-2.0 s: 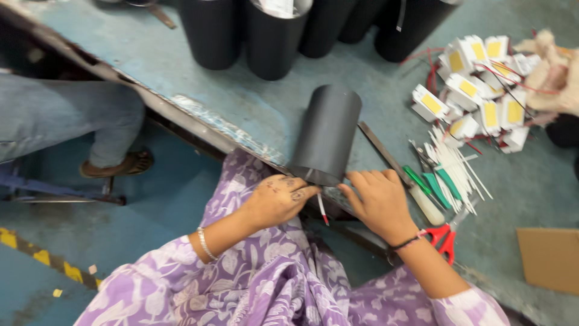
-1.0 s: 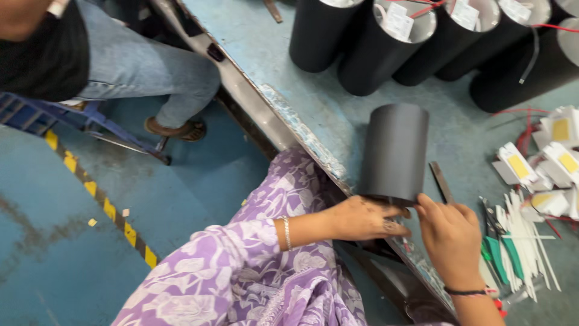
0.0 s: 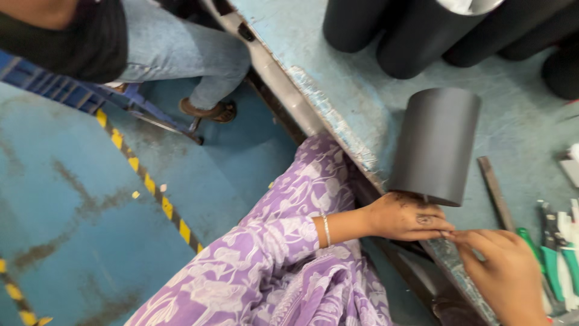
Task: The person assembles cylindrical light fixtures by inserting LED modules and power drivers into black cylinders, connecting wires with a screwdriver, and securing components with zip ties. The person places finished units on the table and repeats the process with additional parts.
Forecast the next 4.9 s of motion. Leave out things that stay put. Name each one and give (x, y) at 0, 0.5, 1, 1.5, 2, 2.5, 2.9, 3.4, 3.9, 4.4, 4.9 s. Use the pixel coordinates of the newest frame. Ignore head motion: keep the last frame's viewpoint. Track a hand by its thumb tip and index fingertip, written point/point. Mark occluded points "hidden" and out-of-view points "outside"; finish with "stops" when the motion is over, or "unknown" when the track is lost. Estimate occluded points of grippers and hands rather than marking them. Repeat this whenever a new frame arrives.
black cylindrical light housing: (435, 146) (439, 150) (445, 140) (447, 144) (449, 146) (447, 140) (449, 140) (448, 143) (443, 147) stops
white LED driver with wires: (573, 167) hidden hidden hidden outside (540, 252) (501, 229) (513, 236) stops
green-handled screwdriver: (530, 245) (530, 245) (530, 245) (530, 245) (530, 245) (530, 245) (525, 248) (519, 251) (522, 250) (569, 273) (534, 262)
left hand: (442, 236)/(450, 228) (442, 239)/(448, 231) (447, 227)/(462, 225) (449, 230)/(463, 228) (452, 231)/(469, 227) (453, 229)/(464, 227) (452, 232)/(459, 229) (451, 231)/(470, 227) (455, 227)/(453, 225) (452, 227)/(451, 225) (452, 227)/(449, 224)
right hand: (460, 248)/(457, 238) (468, 249)/(474, 251) outside (565, 223)/outside outside (528, 246)/(556, 244) (485, 227)/(497, 216) (533, 259)/(539, 241) (525, 263)/(526, 239) (541, 276)/outside (504, 263)/(570, 260)

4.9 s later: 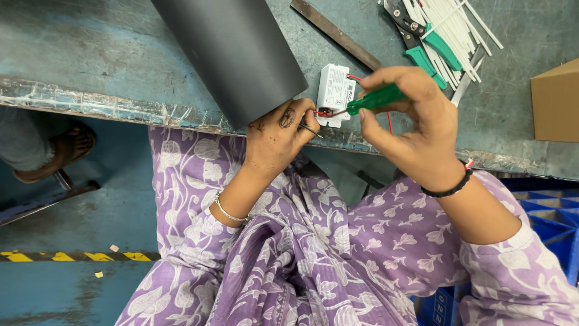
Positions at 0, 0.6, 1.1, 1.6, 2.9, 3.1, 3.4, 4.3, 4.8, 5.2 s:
green-handled screwdriver: (373, 100) (378, 104) (361, 113) (357, 117) (377, 116) (377, 116) (382, 116) stops
left hand: (311, 110)/(305, 112) (312, 110)/(306, 111) (319, 112)/(314, 111) (321, 115)/(314, 112) (308, 131)/(316, 123) (311, 117)/(320, 106) (309, 117)/(317, 105) (310, 113)/(312, 108) (312, 115)/(313, 110) (312, 119)/(306, 115)
right hand: (363, 113)/(393, 73) (366, 110)/(400, 73) (347, 125)/(377, 110) (353, 117)/(382, 104) (352, 111)/(382, 94) (351, 110)/(381, 92) (351, 111)/(382, 94) (358, 105)/(389, 88) (355, 109)/(386, 94) (350, 108)/(381, 91)

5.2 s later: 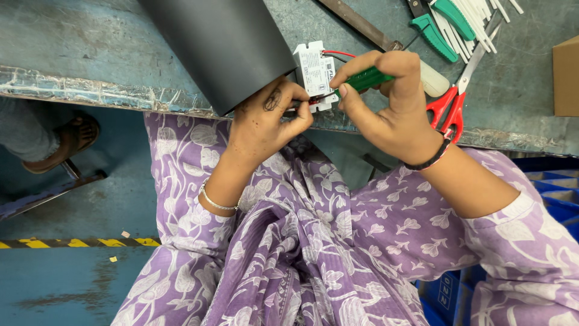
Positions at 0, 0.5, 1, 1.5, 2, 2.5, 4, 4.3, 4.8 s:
black cylindrical light housing: (217, 38) (218, 41) (220, 45) (220, 42) (224, 36) (221, 37) (216, 36) (197, 15) (227, 13)
green-handled screwdriver: (360, 81) (364, 87) (360, 89) (355, 88) (357, 89) (359, 82) (327, 86) (320, 90) (392, 58)
left hand: (307, 103)/(301, 99) (302, 104)/(298, 98) (303, 103)/(298, 98) (305, 103)/(296, 99) (305, 102)/(299, 97) (303, 103)/(297, 97) (299, 97)/(292, 94) (300, 113)/(291, 85) (305, 104)/(299, 98)
right hand: (346, 89)/(376, 67) (350, 93)/(383, 76) (342, 96)/(376, 82) (340, 95)/(373, 85) (341, 94)/(372, 82) (343, 89)/(376, 69) (333, 107)/(339, 94) (325, 108)/(316, 90) (382, 58)/(362, 61)

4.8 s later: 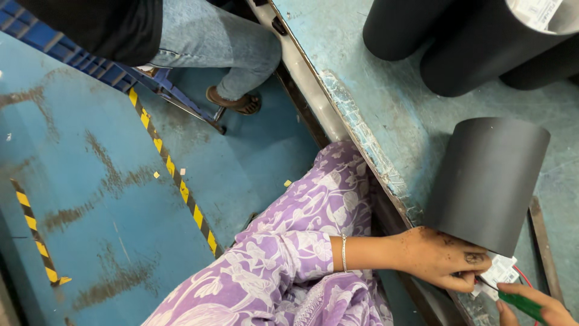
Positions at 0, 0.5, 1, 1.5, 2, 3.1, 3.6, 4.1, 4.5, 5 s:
black cylindrical light housing: (489, 185) (491, 186) (492, 189) (491, 188) (490, 185) (491, 185) (498, 191) (525, 190) (528, 197) (515, 188)
white LED driver with wires: (498, 273) (498, 273) (498, 273) (498, 273) (498, 273) (498, 273) (498, 273) (498, 273) (498, 273) (509, 280)
green-handled screwdriver: (519, 303) (519, 301) (523, 305) (522, 305) (521, 304) (519, 302) (544, 294) outside outside outside
left hand: (473, 274)/(473, 266) (479, 278)/(478, 269) (479, 279)/(479, 272) (480, 278)/(482, 270) (479, 277)/(482, 269) (478, 272)/(476, 265) (480, 281)/(478, 269) (471, 266)/(472, 259) (469, 265)/(471, 261) (456, 276)/(466, 268)
right hand: (510, 293)/(493, 278) (496, 296)/(499, 283) (501, 300)/(503, 288) (502, 302)/(503, 286) (504, 305)/(502, 287) (501, 297)/(499, 283) (542, 265)/(551, 253) (561, 290)/(575, 282) (546, 288)/(567, 280) (482, 285)/(506, 261)

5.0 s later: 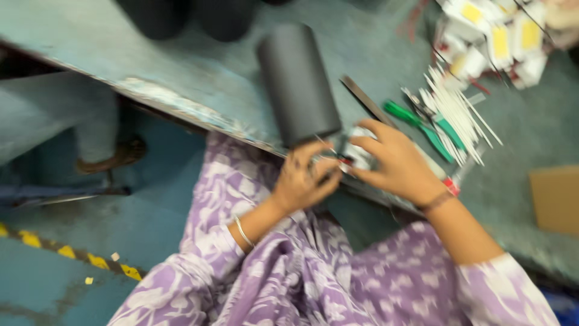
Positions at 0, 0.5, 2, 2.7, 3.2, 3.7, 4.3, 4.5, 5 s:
white LED driver with wires: (360, 150) (345, 184) (362, 170) (357, 175) (358, 176) (349, 181) (351, 181) (347, 175) (348, 177)
yellow adhesive backing paper: hidden (333, 189) (351, 175) (346, 181) (336, 188) (324, 198) (328, 193) (309, 184) (296, 173)
left hand: (337, 174)/(335, 164) (334, 203)/(322, 185) (335, 198)/(334, 194) (330, 203)/(326, 201) (332, 201)/(329, 195) (323, 206)/(314, 196) (325, 209)/(325, 203) (307, 187)/(303, 183) (292, 170)/(287, 166)
right hand: (351, 168)/(352, 138) (348, 182)/(336, 169) (361, 155)/(359, 156) (353, 160)/(353, 162) (351, 162)/(349, 166) (349, 168)/(346, 170) (349, 166)/(346, 168) (342, 169)/(338, 169) (339, 170)/(338, 171)

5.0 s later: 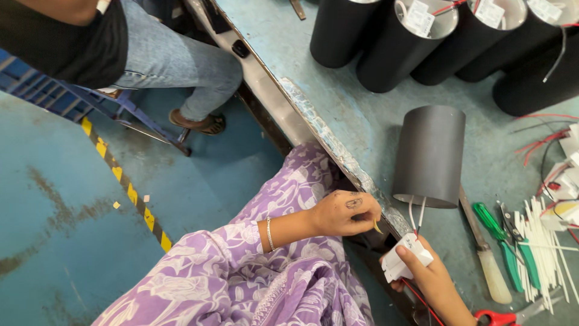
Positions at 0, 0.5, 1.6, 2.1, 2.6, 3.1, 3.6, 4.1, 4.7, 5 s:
black cylindrical light housing: (430, 156) (430, 156) (430, 156) (430, 156) (467, 197) (463, 235) (465, 239) (468, 248) (465, 243) (483, 238)
white LED driver with wires: (405, 258) (402, 255) (446, 253) (448, 257) (486, 274) (565, 294) (564, 272) (530, 244) (514, 241) hidden
yellow adhesive backing paper: (377, 226) (393, 222) hidden (515, 270) (515, 270) (515, 270) (515, 270) hidden hidden hidden
left hand: (374, 221)/(374, 216) (380, 227)/(392, 220) (438, 293)/(443, 288) (420, 257)/(435, 255) (491, 195)/(530, 196) (495, 214)/(507, 222) (496, 232)/(503, 239) (503, 243)/(531, 228) (503, 274)/(527, 233) (487, 272)/(527, 251)
right hand: (402, 247)/(397, 248) (395, 246)/(391, 239) (439, 252)/(434, 246) (445, 255)/(434, 244) (473, 286)/(483, 248) (551, 303)/(547, 269) (559, 289)/(568, 262) (521, 258)/(538, 237) (496, 231)/(498, 206) (282, 217)/(260, 206)

